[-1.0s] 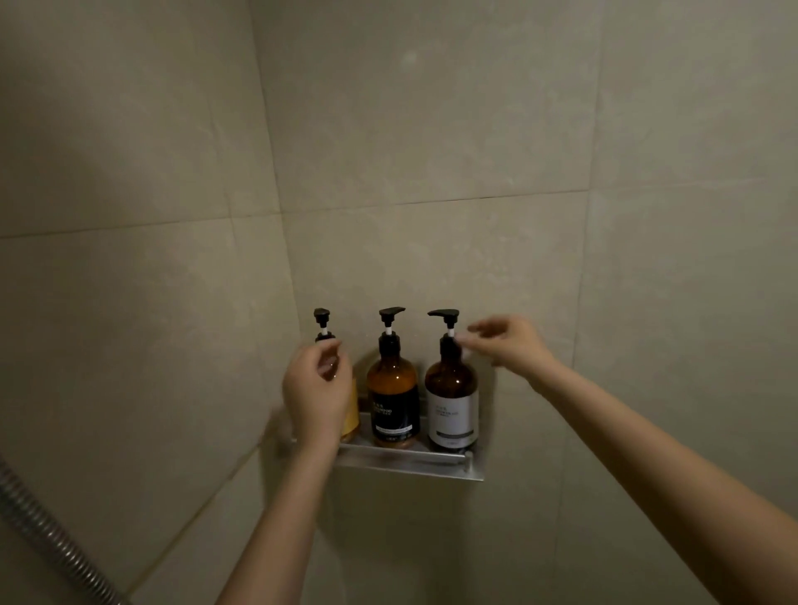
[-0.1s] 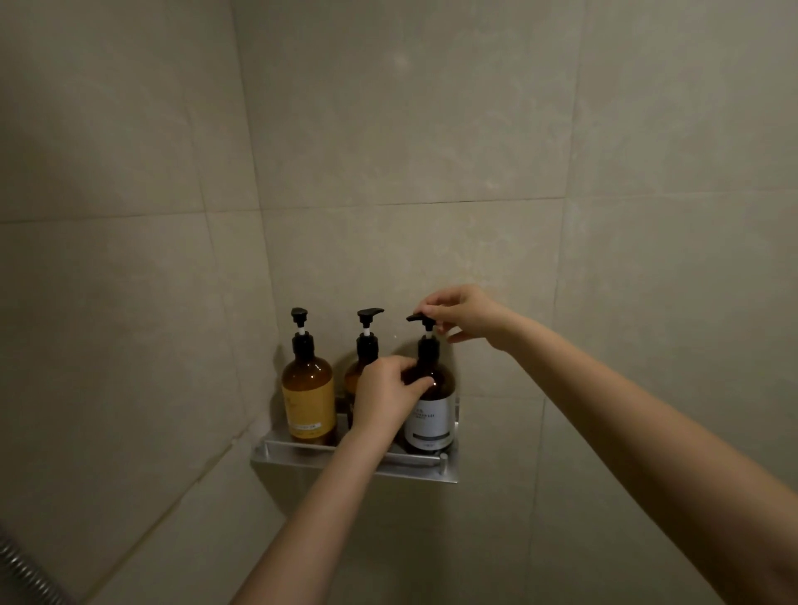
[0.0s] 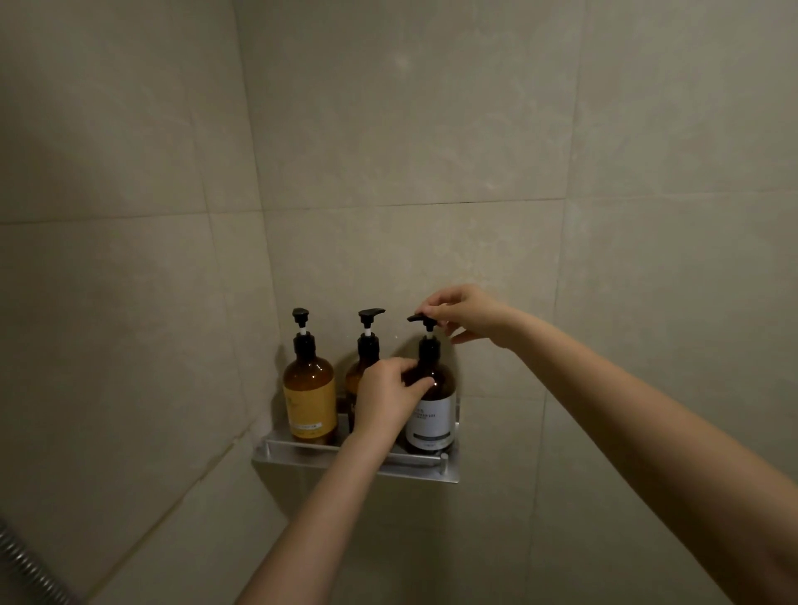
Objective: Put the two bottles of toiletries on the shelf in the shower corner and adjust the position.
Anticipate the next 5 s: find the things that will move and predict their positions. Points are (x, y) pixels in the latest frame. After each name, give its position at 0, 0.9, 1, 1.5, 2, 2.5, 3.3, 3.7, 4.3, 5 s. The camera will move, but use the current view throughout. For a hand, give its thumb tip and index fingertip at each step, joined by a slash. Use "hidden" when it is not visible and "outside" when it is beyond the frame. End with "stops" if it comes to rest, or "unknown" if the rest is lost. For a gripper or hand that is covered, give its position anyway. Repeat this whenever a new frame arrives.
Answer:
amber pump bottle with black label: (358, 378) (358, 378) (358, 378) (358, 378) (374, 393) stops
amber pump bottle with yellow label: (309, 392) (309, 392) (309, 392) (309, 392) (309, 392) (309, 392) (309, 392) (309, 392) (309, 392) (284, 366)
left hand: (431, 378)/(420, 356) (428, 377)/(416, 354) (428, 378)/(415, 355) (425, 379)/(414, 353) (371, 373)/(351, 359) (368, 377)/(351, 361) (368, 377)/(352, 360) (365, 377)/(349, 359) (365, 377)/(350, 358) (312, 379)/(292, 361)
right hand: (421, 307)/(418, 314) (423, 311)/(430, 319) (425, 313)/(429, 321) (424, 312)/(431, 317) (349, 301)/(364, 302) (357, 310)/(358, 307) (374, 312)/(356, 309) (353, 306)/(368, 310) (353, 307)/(367, 307) (286, 310)/(306, 303)

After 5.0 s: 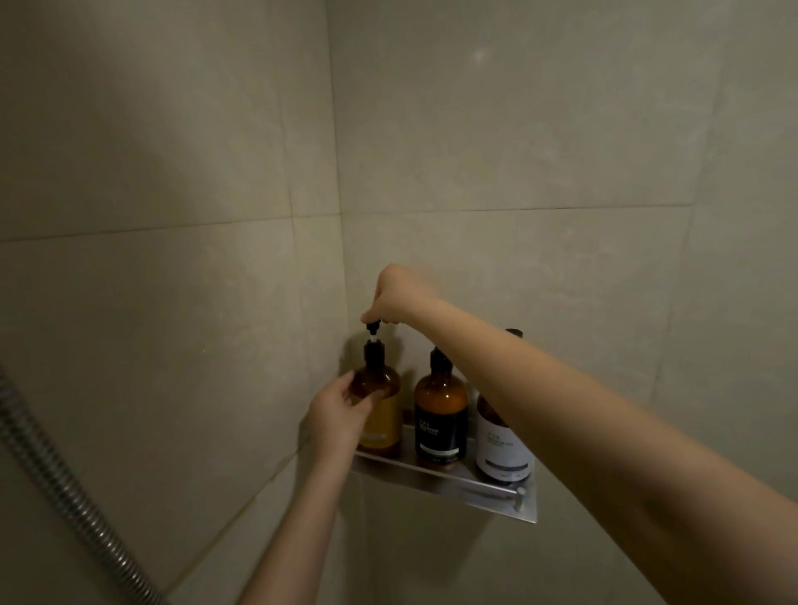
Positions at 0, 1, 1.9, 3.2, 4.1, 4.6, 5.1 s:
left hand: (381, 390)/(361, 369) (381, 395)/(353, 369) (346, 364)/(357, 364) (372, 385)/(372, 366) stops
right hand: (359, 317)/(380, 311) (369, 320)/(378, 316) (411, 264)/(386, 257) (503, 444)/(510, 396) (498, 447)/(513, 403) (496, 447)/(513, 403) (504, 446)/(514, 402)

